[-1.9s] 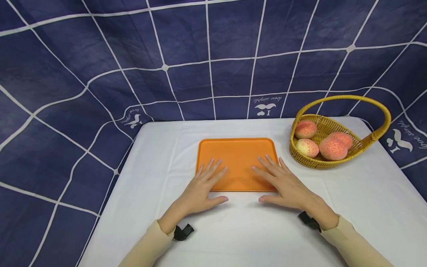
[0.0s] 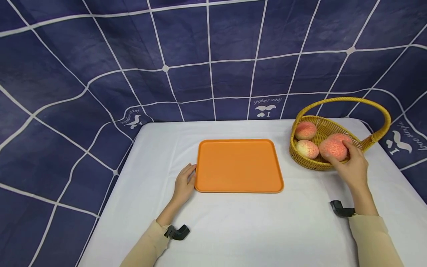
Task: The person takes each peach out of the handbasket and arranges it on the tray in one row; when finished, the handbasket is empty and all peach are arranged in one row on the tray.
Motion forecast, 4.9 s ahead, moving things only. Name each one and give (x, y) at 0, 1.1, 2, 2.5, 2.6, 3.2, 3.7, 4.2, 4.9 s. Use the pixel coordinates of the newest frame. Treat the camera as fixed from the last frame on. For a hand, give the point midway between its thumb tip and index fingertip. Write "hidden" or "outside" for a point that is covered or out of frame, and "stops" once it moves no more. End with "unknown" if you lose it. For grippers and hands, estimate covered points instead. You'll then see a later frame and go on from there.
pink speckled peach: (333, 151) (335, 148) (298, 143) (244, 148) (238, 149) (213, 158) (208, 161) stops
right hand: (339, 147) (342, 145) (301, 141) (243, 146) (237, 147) (209, 156) (204, 158) (204, 159) (228, 152)

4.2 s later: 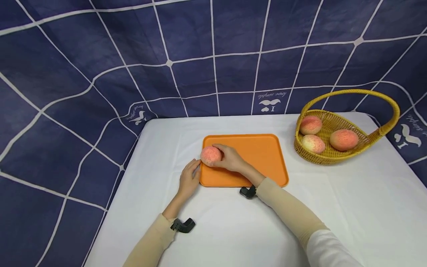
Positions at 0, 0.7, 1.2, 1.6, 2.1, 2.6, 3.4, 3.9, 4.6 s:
yellow-pink speckled peach: (314, 145) (314, 145) (314, 145) (314, 145) (314, 145) (312, 145) (314, 143) (321, 136) (300, 136)
right hand: (208, 155) (233, 147) (298, 133) (322, 133) (318, 140) (314, 143) (317, 140) (323, 132) (299, 134)

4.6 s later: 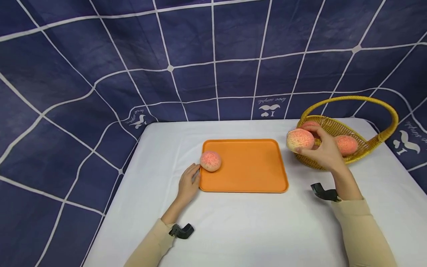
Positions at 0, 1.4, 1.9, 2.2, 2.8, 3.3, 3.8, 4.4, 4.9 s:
yellow-pink speckled peach: (300, 140) (231, 162) (231, 163) stops
right hand: (299, 139) (227, 162) (226, 162) (227, 162) (230, 162) (256, 152) (321, 133) (351, 133) (350, 136)

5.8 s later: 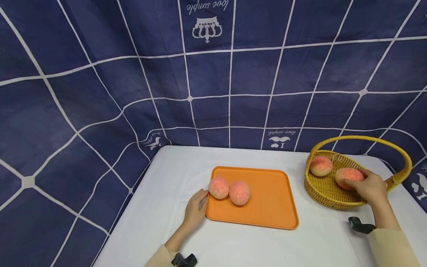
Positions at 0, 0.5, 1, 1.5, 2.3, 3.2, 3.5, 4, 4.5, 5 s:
pink speckled peach: (349, 178) (344, 176) (315, 177) (279, 184) (263, 195) stops
right hand: (357, 175) (351, 174) (318, 176) (279, 186) (260, 195) (267, 191) (284, 183) (331, 162) (325, 161) (324, 165)

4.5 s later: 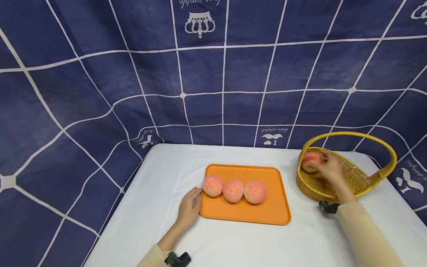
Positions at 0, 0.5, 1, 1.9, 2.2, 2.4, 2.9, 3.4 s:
red-blushed peach: (312, 162) (312, 162) (312, 163) (324, 165) (312, 170) (298, 176) (281, 188) (277, 191)
right hand: (317, 158) (315, 162) (316, 162) (328, 164) (315, 170) (301, 177) (282, 189) (277, 193)

